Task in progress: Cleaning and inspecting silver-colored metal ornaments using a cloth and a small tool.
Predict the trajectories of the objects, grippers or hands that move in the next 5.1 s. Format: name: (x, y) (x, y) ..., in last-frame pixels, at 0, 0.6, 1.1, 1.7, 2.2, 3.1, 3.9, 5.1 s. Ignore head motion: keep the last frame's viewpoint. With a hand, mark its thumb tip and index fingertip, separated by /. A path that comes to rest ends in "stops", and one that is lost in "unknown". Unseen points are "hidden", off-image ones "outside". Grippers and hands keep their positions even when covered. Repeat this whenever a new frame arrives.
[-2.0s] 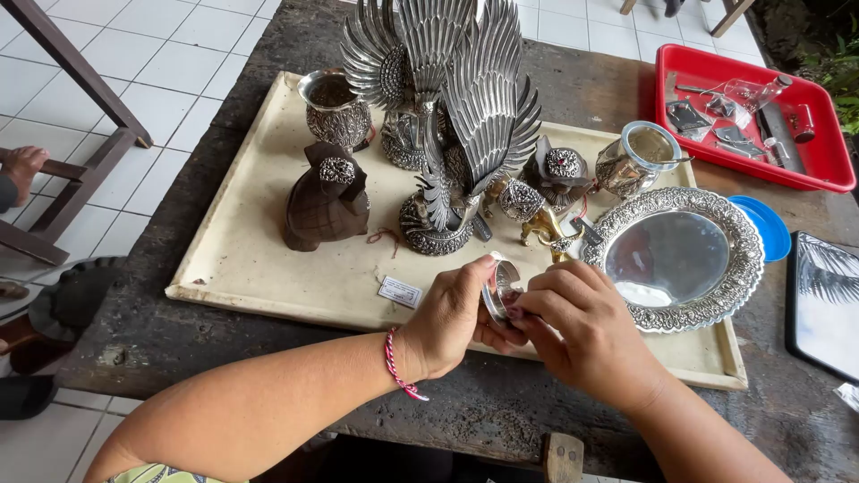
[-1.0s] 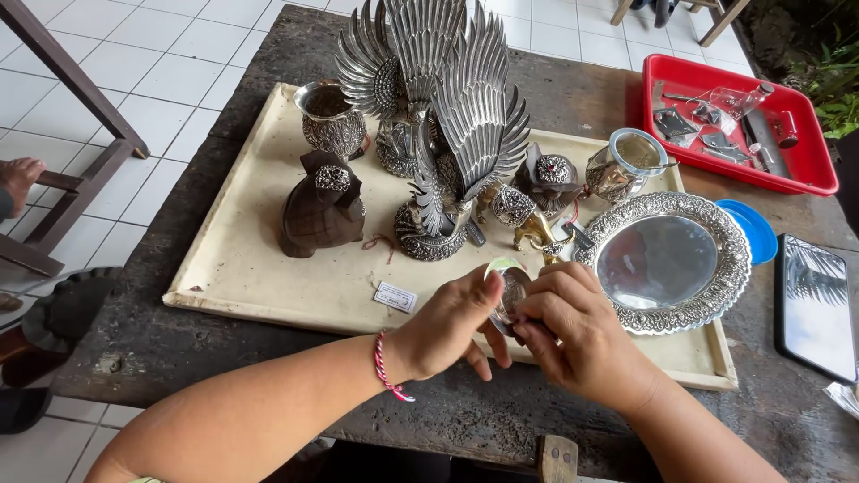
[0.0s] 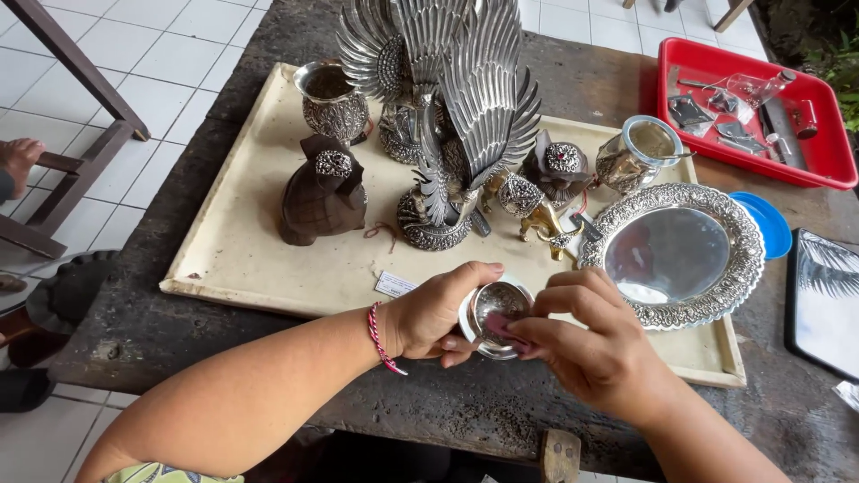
small ornate silver lid: (497, 317) (502, 311) (508, 361) (504, 300) (495, 320) (497, 307) (524, 263) (504, 326)
maroon polishing cloth: (505, 330) (497, 341) (539, 318) (494, 326) (522, 297) (541, 282) (556, 272) (512, 312)
left hand: (499, 270)/(496, 330) (503, 272)/(502, 339) (529, 339)/(531, 356) (494, 325)/(494, 297) (504, 326)/(510, 294) (515, 328)/(511, 308) (522, 330)/(540, 271) (502, 278)/(546, 305)
right hand: (535, 349)/(512, 323) (502, 356)/(503, 333) (531, 320)/(534, 318) (495, 336)/(507, 331) (529, 296)/(533, 303) (534, 284)/(548, 290) (561, 282)/(568, 287) (517, 309)/(517, 317)

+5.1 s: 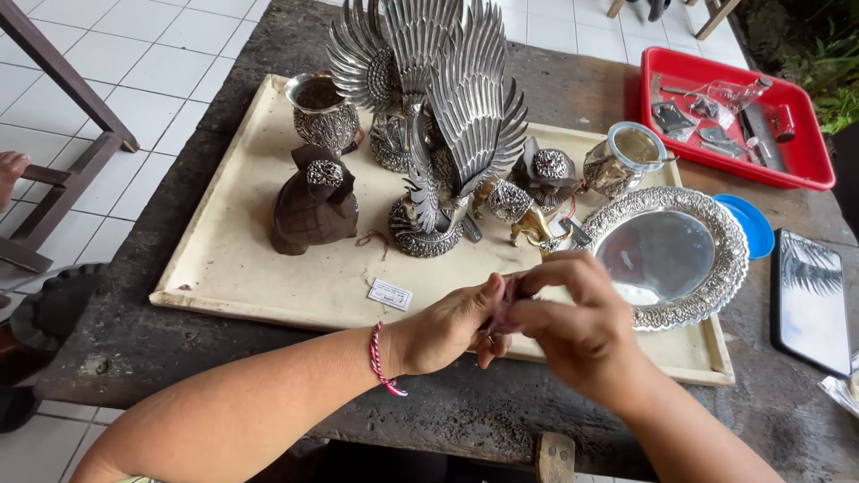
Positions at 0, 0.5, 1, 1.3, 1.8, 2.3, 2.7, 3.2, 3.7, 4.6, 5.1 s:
small ornate silver lid: (497, 326) (515, 341) (514, 344) (506, 333) (501, 315) (508, 335) (507, 347) (515, 348) (498, 328) (493, 349) (485, 292)
maroon polishing cloth: (505, 311) (523, 314) (522, 312) (533, 306) (551, 283) (521, 317) (527, 319) (527, 315) (529, 292) (508, 328) (527, 302)
left hand: (494, 278)/(538, 305) (508, 288)/(511, 352) (511, 299)/(509, 354) (510, 290)/(543, 330) (497, 285)/(526, 317) (513, 284)/(549, 326) (515, 296)/(527, 336) (506, 298)/(534, 339) (487, 285)/(509, 361) (504, 302)/(499, 369) (470, 253)/(517, 276)
right hand: (509, 308)/(510, 316) (513, 318)/(525, 308) (522, 323)/(532, 316) (531, 314)/(542, 308) (564, 289)/(570, 284) (519, 331)/(518, 315) (534, 333)/(532, 329) (520, 341)/(521, 322) (535, 304)/(538, 298) (504, 359)/(505, 346) (529, 328)/(530, 310)

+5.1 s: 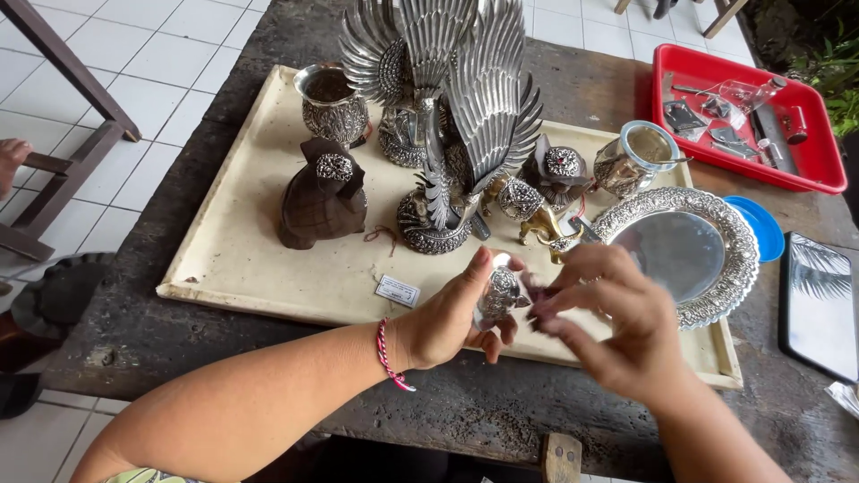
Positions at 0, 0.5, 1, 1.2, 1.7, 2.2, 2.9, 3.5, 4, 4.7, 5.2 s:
small ornate silver lid: (497, 293) (516, 319) (489, 293) (500, 288) (493, 287) (490, 286) (492, 297) (498, 328) (494, 340) (494, 327) (526, 296)
maroon polishing cloth: (541, 305) (552, 309) (517, 295) (512, 298) (535, 287) (481, 323) (550, 308) (586, 283) (514, 301) (540, 311) (560, 282)
left hand: (483, 253)/(528, 277) (511, 292)/(531, 294) (478, 246)/(525, 281) (486, 252)/(520, 273) (477, 246)/(521, 256) (474, 250)/(516, 260) (482, 247)/(518, 282) (499, 273)/(517, 315) (488, 269)/(501, 336) (476, 274)/(499, 326) (532, 338)/(526, 260)
right hand: (542, 331)/(543, 312) (562, 266)/(568, 267) (510, 324)/(510, 322) (510, 313)/(510, 306) (538, 292)/(546, 299) (495, 327)/(500, 322) (565, 301)/(568, 290) (592, 288)/(591, 276) (512, 304)/(527, 298) (546, 312)/(546, 307) (560, 284)/(562, 283)

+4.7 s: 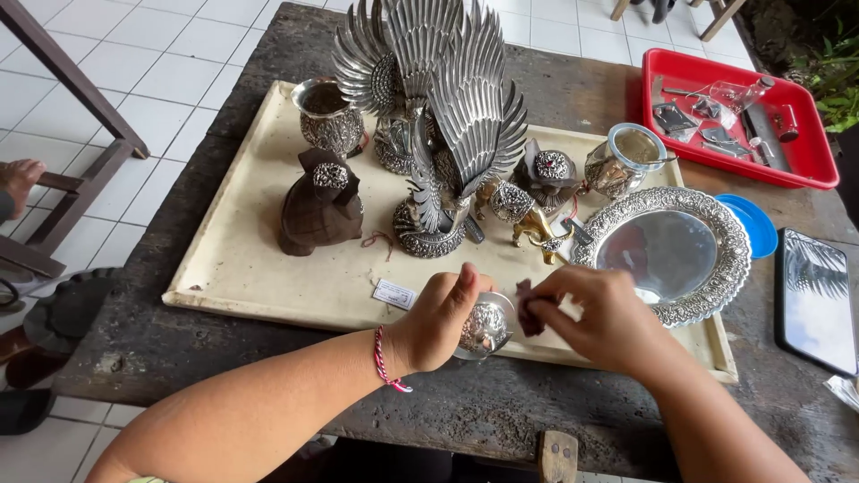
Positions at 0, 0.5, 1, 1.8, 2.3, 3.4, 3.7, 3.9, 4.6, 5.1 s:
small ornate silver lid: (485, 325) (513, 292) (501, 315) (498, 317) (505, 335) (504, 316) (499, 319) (497, 291) (520, 310) (515, 313)
maroon polishing cloth: (529, 307) (547, 279) (532, 288) (532, 301) (503, 323) (540, 307) (511, 304) (535, 290) (568, 279) (541, 328)
left hand: (465, 272)/(490, 324) (518, 332)/(514, 258) (508, 340)/(505, 323) (521, 343)/(518, 332) (511, 348)/(500, 339) (511, 345)/(510, 334) (520, 337)/(522, 319) (516, 325)/(524, 295) (510, 320)/(531, 306) (516, 317)/(521, 323)
right hand: (535, 308)/(534, 303) (548, 281)/(549, 280) (529, 289)/(535, 284) (539, 305)/(545, 302) (518, 317)/(517, 315) (528, 313)/(541, 311) (505, 300)/(517, 292) (527, 296)/(529, 294) (581, 277)/(575, 277) (510, 343)/(524, 332)

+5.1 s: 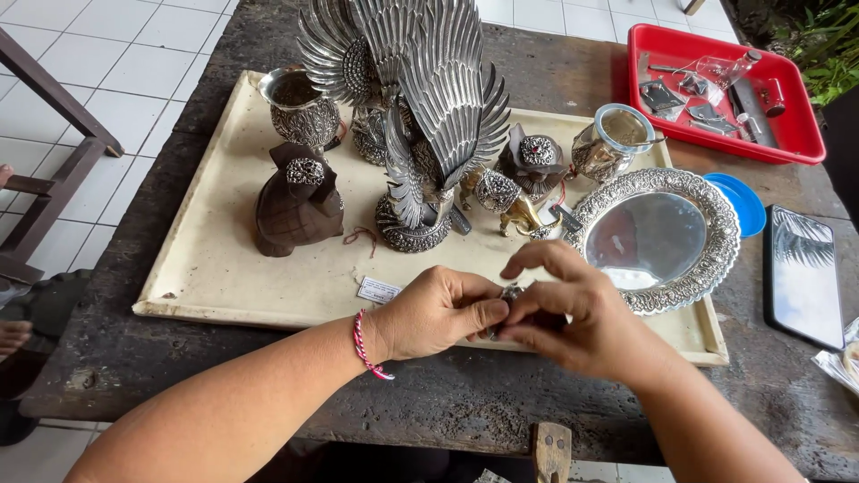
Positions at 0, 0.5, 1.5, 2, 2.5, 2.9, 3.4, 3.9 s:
small ornate silver lid: (506, 303) (516, 315) (507, 303) (513, 306) (503, 310) (517, 316) (526, 315) (516, 324)
maroon polishing cloth: (533, 319) (523, 304) (526, 304) (575, 295) (529, 300) (537, 302) (547, 293) (528, 314)
left hand: (507, 308)/(513, 313) (514, 313)/(519, 314) (504, 305)/(507, 311) (501, 305)/(507, 309) (503, 306)/(509, 321) (507, 321)/(509, 328) (515, 325)/(502, 338) (511, 317)/(500, 338)
right hand: (501, 337)/(515, 324) (524, 303)/(529, 296) (524, 318)/(517, 275) (557, 280)/(548, 271) (532, 307)/(527, 297) (527, 299)/(539, 288) (537, 295)/(542, 294) (517, 302)/(514, 295)

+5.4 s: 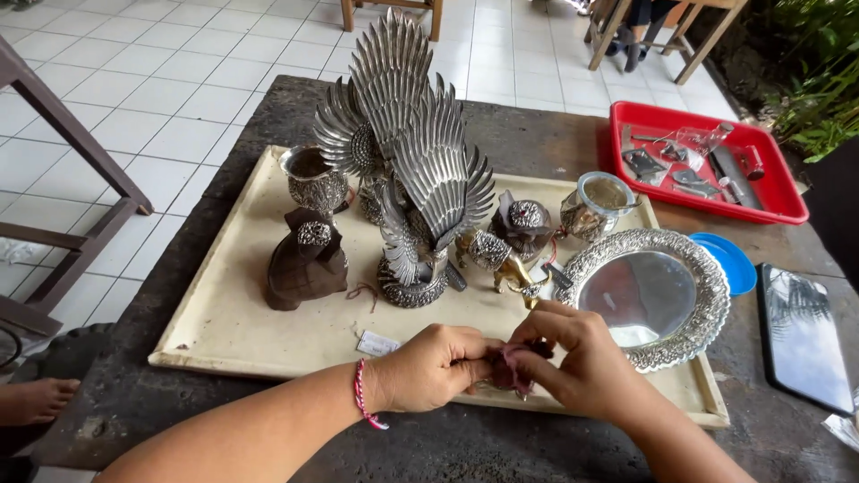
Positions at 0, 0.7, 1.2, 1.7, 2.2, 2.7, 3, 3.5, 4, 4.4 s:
small ornate silver lid: (505, 370) (510, 366) (510, 367) (509, 358) (510, 352) (501, 358) stops
maroon polishing cloth: (517, 365) (529, 370) (527, 361) (560, 323) (509, 376) (510, 360) (522, 361) (507, 370) (507, 360) (511, 338)
left hand: (500, 369)/(502, 375) (507, 357)/(522, 355) (504, 366)/(521, 358) (493, 358)/(507, 356) (501, 354)/(503, 371) (497, 348)/(496, 371) (497, 356)/(492, 375) (494, 348)/(497, 372) (487, 350)/(495, 366) (488, 351)/(501, 353)
right hand: (508, 353)/(512, 356) (520, 361)/(522, 359) (514, 358)/(520, 354) (566, 316)/(569, 317) (491, 382)/(499, 334) (487, 366)/(494, 301) (511, 373)/(513, 295) (488, 379)/(490, 333) (495, 363)/(502, 340) (520, 344)/(506, 317)

